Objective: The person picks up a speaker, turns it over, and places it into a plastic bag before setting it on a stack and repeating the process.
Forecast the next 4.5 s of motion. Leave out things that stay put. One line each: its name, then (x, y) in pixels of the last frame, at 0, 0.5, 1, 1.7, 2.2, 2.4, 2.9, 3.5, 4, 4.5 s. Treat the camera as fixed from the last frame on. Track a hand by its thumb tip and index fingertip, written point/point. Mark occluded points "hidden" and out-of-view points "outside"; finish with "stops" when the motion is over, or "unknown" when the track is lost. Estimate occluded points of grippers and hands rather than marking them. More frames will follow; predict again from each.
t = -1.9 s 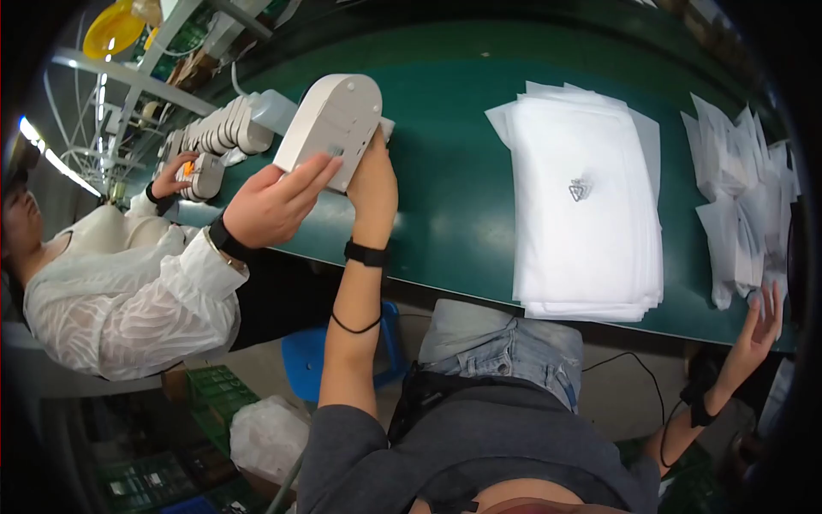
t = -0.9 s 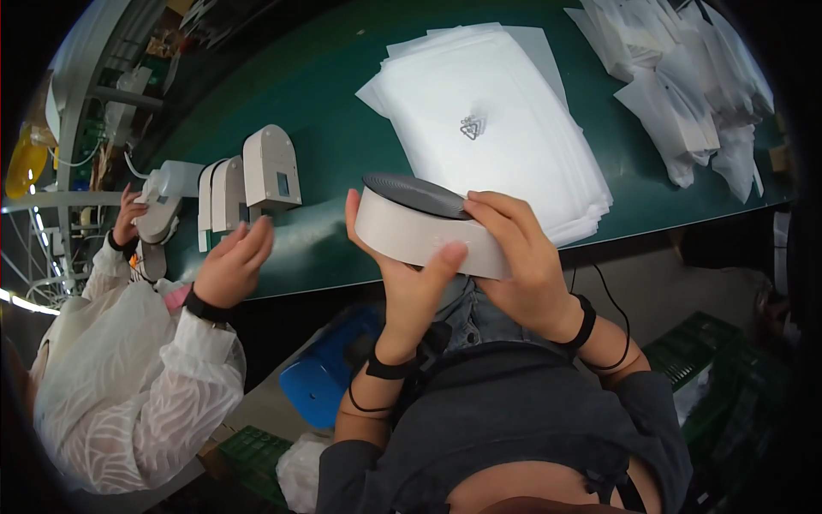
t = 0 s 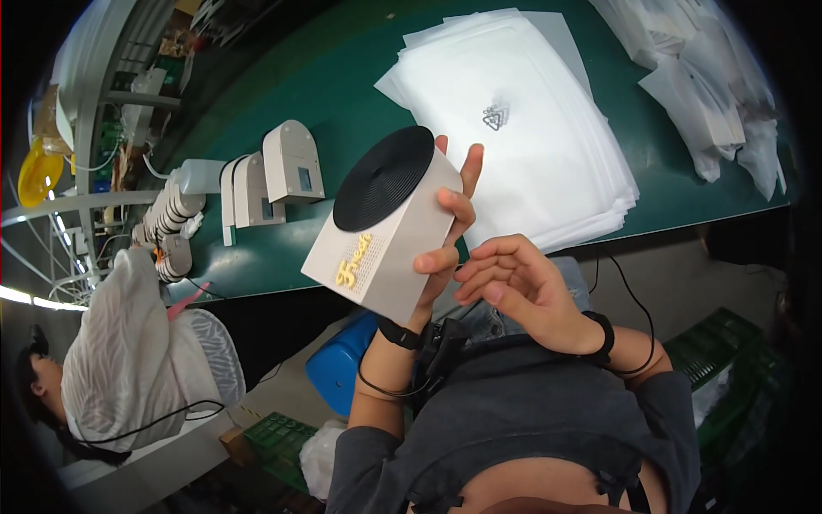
beige speaker with black disc: (383, 221) (390, 254) (615, 167) (784, 221) (754, 165) (688, 144) (640, 150) (595, 143) (634, 209) (621, 168)
translucent plastic bag: (511, 128) (511, 128) (511, 128) (524, 130) (521, 134) (507, 137) (513, 135) (491, 120) (510, 136) (483, 113)
left hand: (370, 185)/(440, 140) (334, 237)/(392, 145) (517, 288)/(464, 140) (556, 222)/(558, 192) (564, 232)/(563, 205) (540, 225)/(542, 213) (533, 180)/(527, 183) (551, 155)/(551, 147) (533, 121)/(535, 119) (566, 151)/(566, 150)
right hand: (493, 286)/(475, 257) (515, 263)/(474, 240) (654, 224)/(582, 175) unknown

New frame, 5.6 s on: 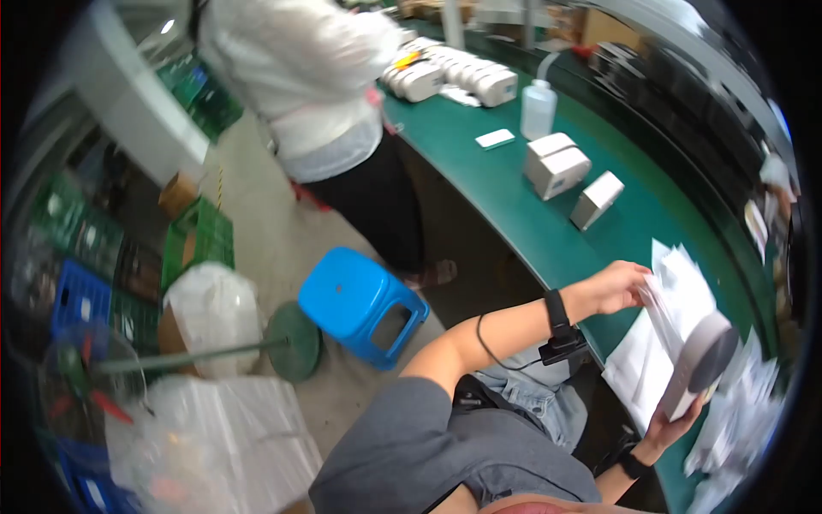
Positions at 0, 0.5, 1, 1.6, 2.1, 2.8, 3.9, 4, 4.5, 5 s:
beige speaker with black disc: (700, 364) (689, 404) (643, 364) (657, 349) (606, 294) (592, 306) (669, 397) (727, 427) (735, 432) (735, 432)
translucent plastic bag: (672, 296) (646, 302) (652, 310) (657, 309) (608, 286) (585, 284) (678, 392) (730, 419) (737, 427) (737, 427)
beige speaker with black disc: hidden hidden hidden (629, 205) (629, 205) (629, 205) (629, 205) (629, 205) (632, 204) (665, 266)
left hand: (645, 283)/(650, 281) (651, 263)/(653, 270) (663, 356)/(674, 358) (650, 361)/(655, 356) (662, 230)/(661, 232) (645, 193)/(653, 212) (701, 378)/(721, 336) (688, 364)/(709, 335) (628, 201)/(632, 176) (665, 255)/(653, 233)
right hand: (698, 403)/(701, 378) (696, 436)/(702, 416) (666, 384)/(658, 367) (668, 368)/(661, 362) (631, 352)/(643, 331) (742, 296)/(732, 273) (691, 439)/(690, 418) (722, 467)/(720, 458) unknown

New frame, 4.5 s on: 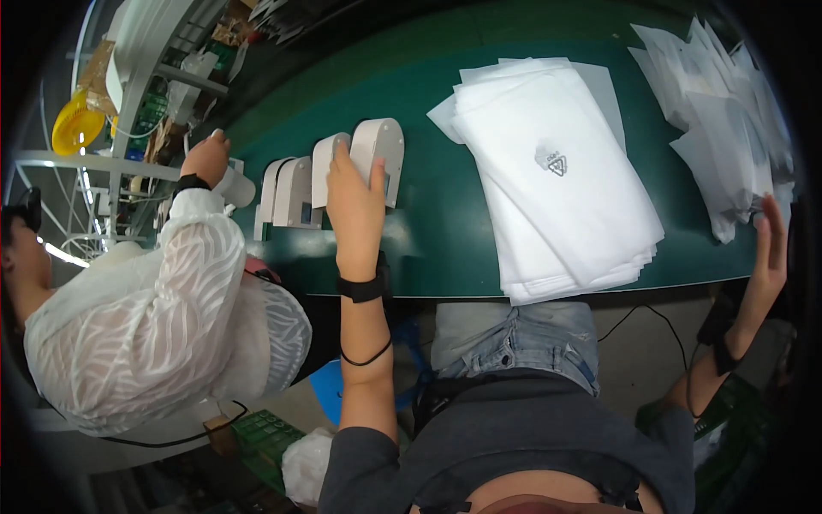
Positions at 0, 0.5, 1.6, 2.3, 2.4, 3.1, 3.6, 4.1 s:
beige speaker with black disc: (378, 161) (459, 180) (446, 235) (495, 263) (492, 267) (576, 244) (672, 198) (685, 217)
translucent plastic bag: (559, 173) (559, 173) (559, 173) (559, 173) (559, 173) (559, 173) (564, 181) (563, 192)
left hand: (373, 164)/(349, 143) (434, 194)/(416, 166) (372, 227)/(406, 191) (476, 238)/(464, 188) (475, 233)/(468, 191) (422, 248)/(453, 246) (591, 283)/(593, 255) (575, 278)/(584, 257)
right hand: (767, 221)/(773, 201) (548, 259)/(541, 211) (519, 297)/(538, 232) (534, 295)/(556, 244) (534, 299)/(551, 254) (617, 276)/(596, 251) (704, 252)/(694, 218) (674, 246)/(667, 237)

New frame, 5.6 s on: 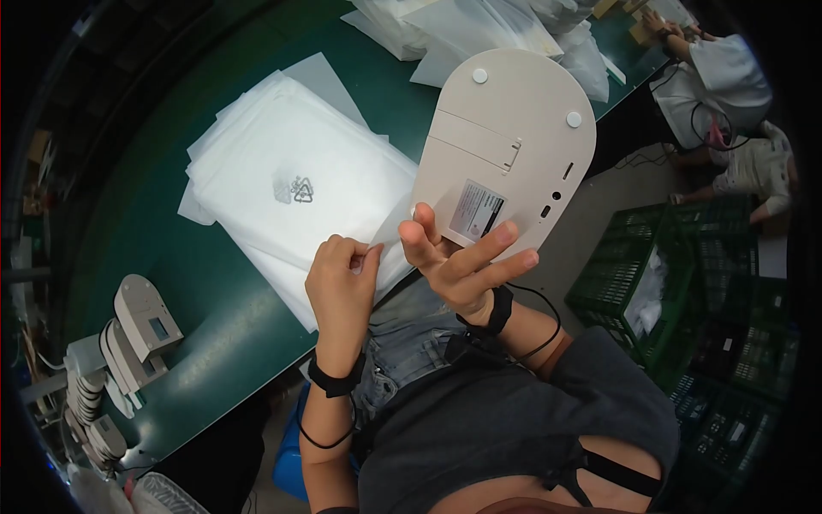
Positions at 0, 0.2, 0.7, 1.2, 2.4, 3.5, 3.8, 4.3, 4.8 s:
beige speaker with black disc: (505, 154) (486, 143) (470, 158) (422, 189) (395, 235) (234, 295) (267, 324) (332, 373) (193, 351)
translucent plastic bag: (315, 199) (316, 200) (319, 199) (307, 190) (267, 255) (228, 286) (288, 374) (320, 366) (198, 284)
left hand: (371, 248)/(364, 258) (356, 241)/(350, 259) (297, 225)/(300, 221) (337, 223)/(338, 213) (325, 247)/(307, 226) (142, 311)/(132, 284) (51, 396)/(47, 370) (255, 306)/(263, 260) (309, 376)/(312, 323)
right hand: (465, 190)/(416, 202) (471, 184)/(422, 187) (500, 194)/(523, 164) (486, 218)/(432, 188) (440, 233)/(421, 206) (294, 369)/(309, 332) (216, 471)/(176, 433) (171, 502)/(168, 513) (256, 132)/(239, 148)

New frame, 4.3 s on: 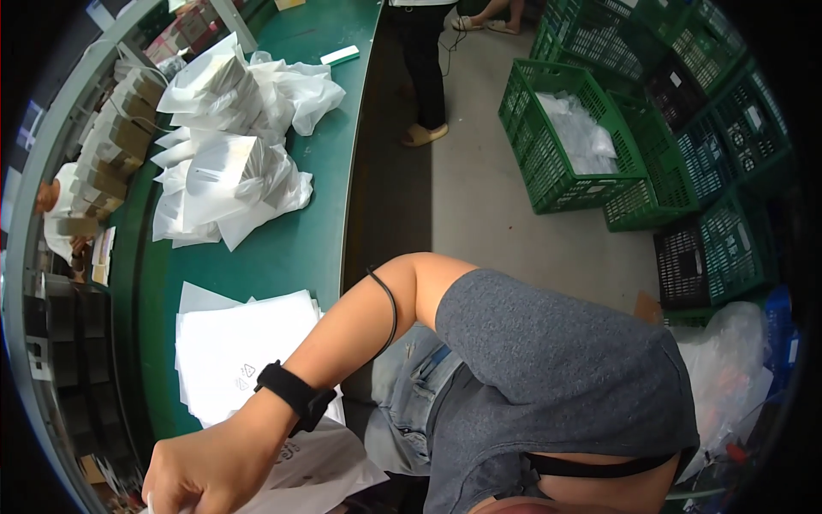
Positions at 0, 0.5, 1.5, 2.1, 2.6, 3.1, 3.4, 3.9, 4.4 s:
beige speaker with black disc: (308, 473) (226, 504) (243, 373) (180, 198) (191, 158) stops
translucent plastic bag: (308, 473) (211, 475) (241, 372) (180, 202) (189, 161) stops
beige speaker with black disc: hidden hidden (235, 503) (235, 503) (231, 513) (233, 472) (258, 464) (235, 417) (243, 466)
left hand: (252, 466)/(239, 441) (307, 482)/(288, 453) (284, 474)/(257, 465) (291, 479)/(268, 470) outside (249, 502)/(228, 495) (260, 500)/(227, 480) (319, 488)/(271, 471) (256, 480)/(239, 467)
right hand: outside (153, 414)/(158, 419) (247, 353)/(243, 341) (203, 206)/(177, 171) (222, 180)/(197, 157) (295, 434)/(255, 400) (304, 457)/(267, 427) (272, 423)/(246, 389) (291, 460)/(245, 445)

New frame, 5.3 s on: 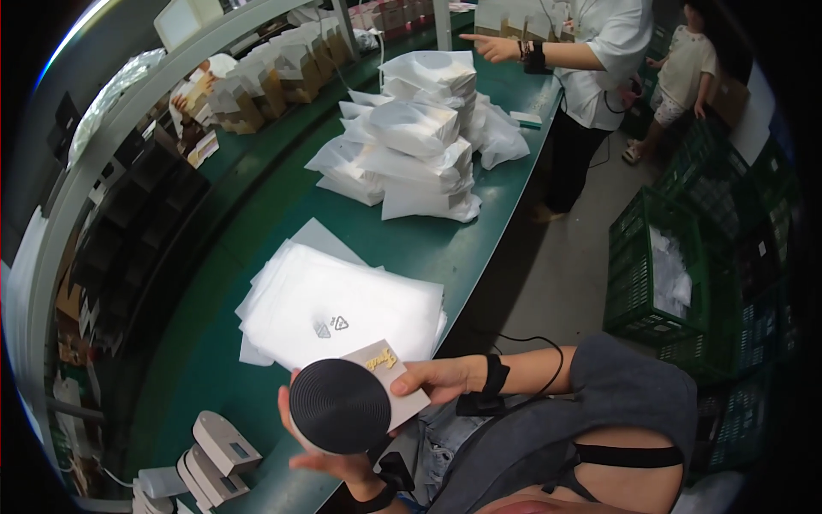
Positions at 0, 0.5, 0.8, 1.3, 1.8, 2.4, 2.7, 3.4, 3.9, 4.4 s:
beige speaker with black disc: (356, 398) (374, 348) (415, 231) (428, 237) (423, 251) (484, 194) (460, 208) (421, 244) stops
translucent plastic bag: (349, 311) (349, 311) (341, 325) (334, 330) (318, 345) (317, 345) (322, 345) (327, 346) (331, 346) (335, 346)
left hand: (290, 469)/(277, 397) (332, 408)/(346, 386) (401, 391)/(379, 370) (398, 389)/(362, 366) (384, 390)/(344, 373) (432, 382)/(405, 354) (420, 379)/(400, 354) (418, 379)/(403, 361) unknown
right hand: (394, 390)/(358, 391) (416, 338)/(379, 332) (454, 244)/(428, 234) (462, 239)/(441, 233) (448, 257)/(434, 242) (543, 234)/(512, 194) (507, 223)/(478, 202) (447, 253)/(433, 244) (449, 245)/(435, 240) (452, 243)/(436, 237)

